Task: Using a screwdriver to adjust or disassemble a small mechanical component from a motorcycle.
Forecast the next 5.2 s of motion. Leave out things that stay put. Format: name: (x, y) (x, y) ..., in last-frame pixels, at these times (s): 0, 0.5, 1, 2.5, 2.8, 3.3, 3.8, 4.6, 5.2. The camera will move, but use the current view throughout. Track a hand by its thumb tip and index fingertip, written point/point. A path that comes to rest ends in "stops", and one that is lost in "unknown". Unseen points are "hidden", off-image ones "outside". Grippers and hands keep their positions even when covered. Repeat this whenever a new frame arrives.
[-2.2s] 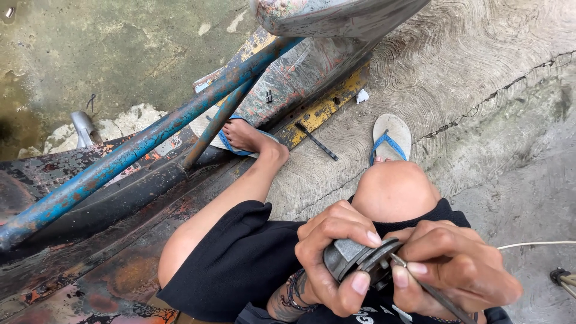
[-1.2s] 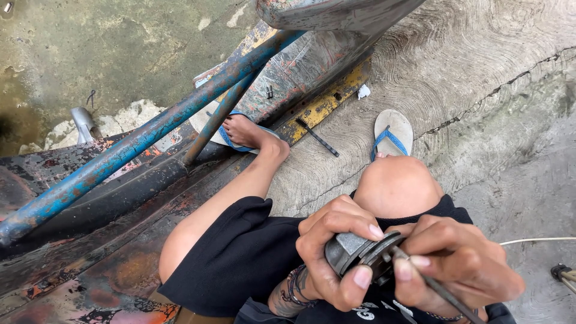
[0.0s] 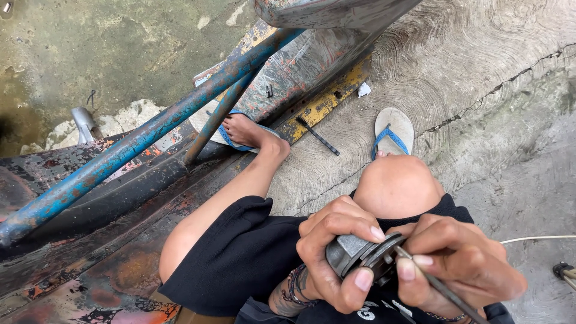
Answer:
round metal gear selector with spring: (364, 256) (364, 258) (359, 247) (355, 250) (354, 248) (354, 247) (355, 244) (274, 217) (230, 249)
thin metal screwdriver: (441, 288) (439, 290) (488, 275) (438, 282) (436, 282) (432, 282) (431, 283) (545, 14) (310, 116)
left hand: (370, 267)/(376, 234) (370, 269)/(376, 236) (343, 253)/(360, 219) (341, 251)/(359, 223) (343, 252)/(360, 224) (342, 249)/(359, 223) (341, 245)/(358, 218) (235, 194)/(252, 166) (183, 235)/(196, 206)
right hand: (400, 268)/(429, 267) (394, 269)/(425, 270) (446, 242)/(463, 243) (387, 254)/(415, 258) (387, 255)/(416, 260) (380, 258)/(410, 261) (376, 257)/(403, 260) outside (318, 113)/(311, 108)

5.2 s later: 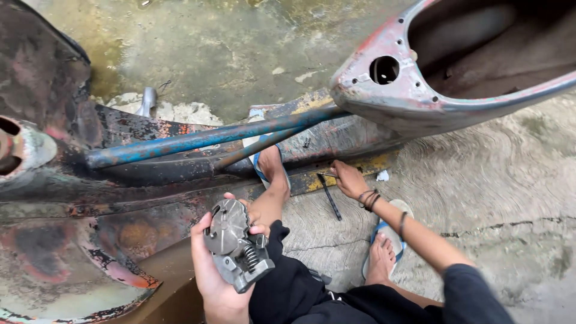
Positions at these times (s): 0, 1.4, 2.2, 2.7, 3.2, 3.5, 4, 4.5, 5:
round metal gear selector with spring: (235, 241) (327, 241) (348, 236) (347, 238) (347, 238) (347, 244) (346, 244) (345, 240) (337, 241)
thin metal screwdriver: (329, 175) (455, 230) (455, 186) (428, 213) (426, 214) (435, 207) (431, 198) (435, 222) (422, 192)
small black cleaning brush: (329, 197) (415, 245) (420, 194) (400, 216) (393, 215) (393, 207) (402, 196) (390, 215) (394, 194)
left hand: (208, 214)/(227, 197) (304, 213)/(319, 196) (334, 210)/(346, 197) (334, 217)/(346, 207) (337, 219)/(350, 208) (332, 213)/(348, 207) (328, 218)/(344, 209) (328, 212)/(341, 204) (314, 217)/(330, 207)
right hand: (337, 175)/(333, 169) (427, 238)/(424, 244) (423, 197)/(438, 203) (400, 224)/(417, 223) (400, 220)/(404, 225) (402, 216)/(419, 221) (407, 205)/(429, 210) (403, 227)/(421, 233) (400, 203)/(436, 207)

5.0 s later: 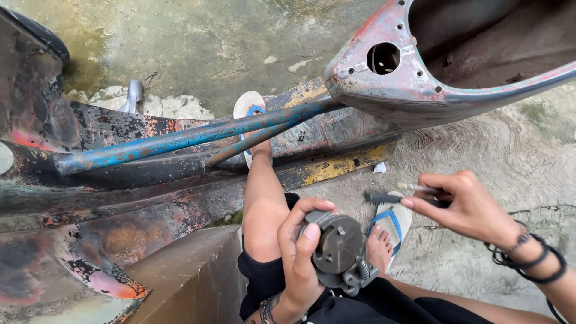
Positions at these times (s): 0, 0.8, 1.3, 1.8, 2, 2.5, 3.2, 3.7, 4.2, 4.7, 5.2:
round metal gear selector with spring: (339, 249) (326, 252) (325, 254) (324, 251) (327, 248) (324, 246) (329, 247) (332, 245) (351, 250) (344, 258) (344, 243)
thin metal screwdriver: (428, 190) (339, 179) (346, 183) (554, 91) (486, 42) (448, 43) (443, 41) (471, 23) (462, 198) (422, 258) (434, 240)
small black cleaning brush: (403, 200) (331, 178) (333, 186) stops
left hand: (315, 224)/(331, 211) (301, 215)/(321, 207) (300, 219)/(321, 213) (298, 216)/(320, 210) (300, 216)/(321, 210) (298, 219)/(319, 212) (302, 219)/(325, 212) (306, 218)/(325, 209) (328, 217)/(347, 210) (328, 219)/(352, 212) (318, 216)/(343, 194)
right hand: (404, 202)/(443, 206) (337, 184)/(345, 187) (343, 186)/(351, 194) (464, 93)/(449, 86) (453, 42)/(428, 64) (412, 48)/(400, 64) (409, 53)/(400, 72) (425, 36)/(414, 51) (384, 227)/(390, 226) (351, 254)/(366, 249) (363, 235)/(365, 231)

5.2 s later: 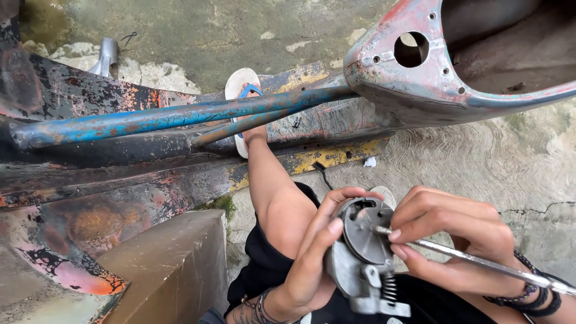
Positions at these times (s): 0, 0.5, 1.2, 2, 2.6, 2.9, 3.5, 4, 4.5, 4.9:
round metal gear selector with spring: (365, 252) (361, 264) (357, 270) (347, 300) (371, 223) (353, 237) (363, 231) (362, 227) (363, 222) (363, 222)
thin metal screwdriver: (477, 261) (482, 274) (484, 272) (477, 308) (435, 213) (475, 256) (446, 287) (429, 277) (403, 275) (401, 275)
left hand: (340, 221)/(364, 197) (350, 246)/(376, 208) (330, 234)/(381, 232) (346, 210)/(379, 200) (369, 244)/(345, 176) (330, 230)/(365, 189) (345, 210)/(368, 175) (352, 210)/(357, 203) (348, 207)/(374, 198) (355, 208)/(371, 190)
right hand: (393, 247)/(393, 242) (400, 262)/(419, 259) (408, 270)/(412, 265) outside/(354, 293) (446, 190)/(394, 176) (500, 248)/(429, 215) (398, 278)/(400, 270) (382, 265)/(404, 266) (369, 263)/(385, 270) (372, 263)/(394, 270)

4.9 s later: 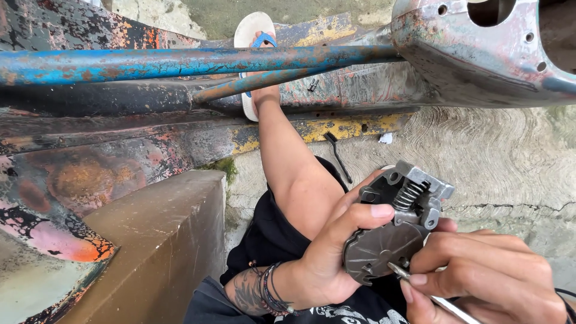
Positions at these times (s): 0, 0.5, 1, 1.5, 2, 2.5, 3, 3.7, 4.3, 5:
thin metal screwdriver: (439, 300) (425, 292) (407, 284) (436, 303) (436, 296) (436, 295) (437, 295) (434, 295) (438, 296) (439, 298)
right hand: (405, 280)/(428, 290) (404, 273)/(420, 290) (405, 278)/(443, 307) (401, 283)/(424, 297) (400, 280)/(428, 293) (404, 264)/(432, 295) (405, 265)/(431, 295) (405, 277)/(434, 302) (403, 265)/(429, 296) (404, 268)/(428, 298)

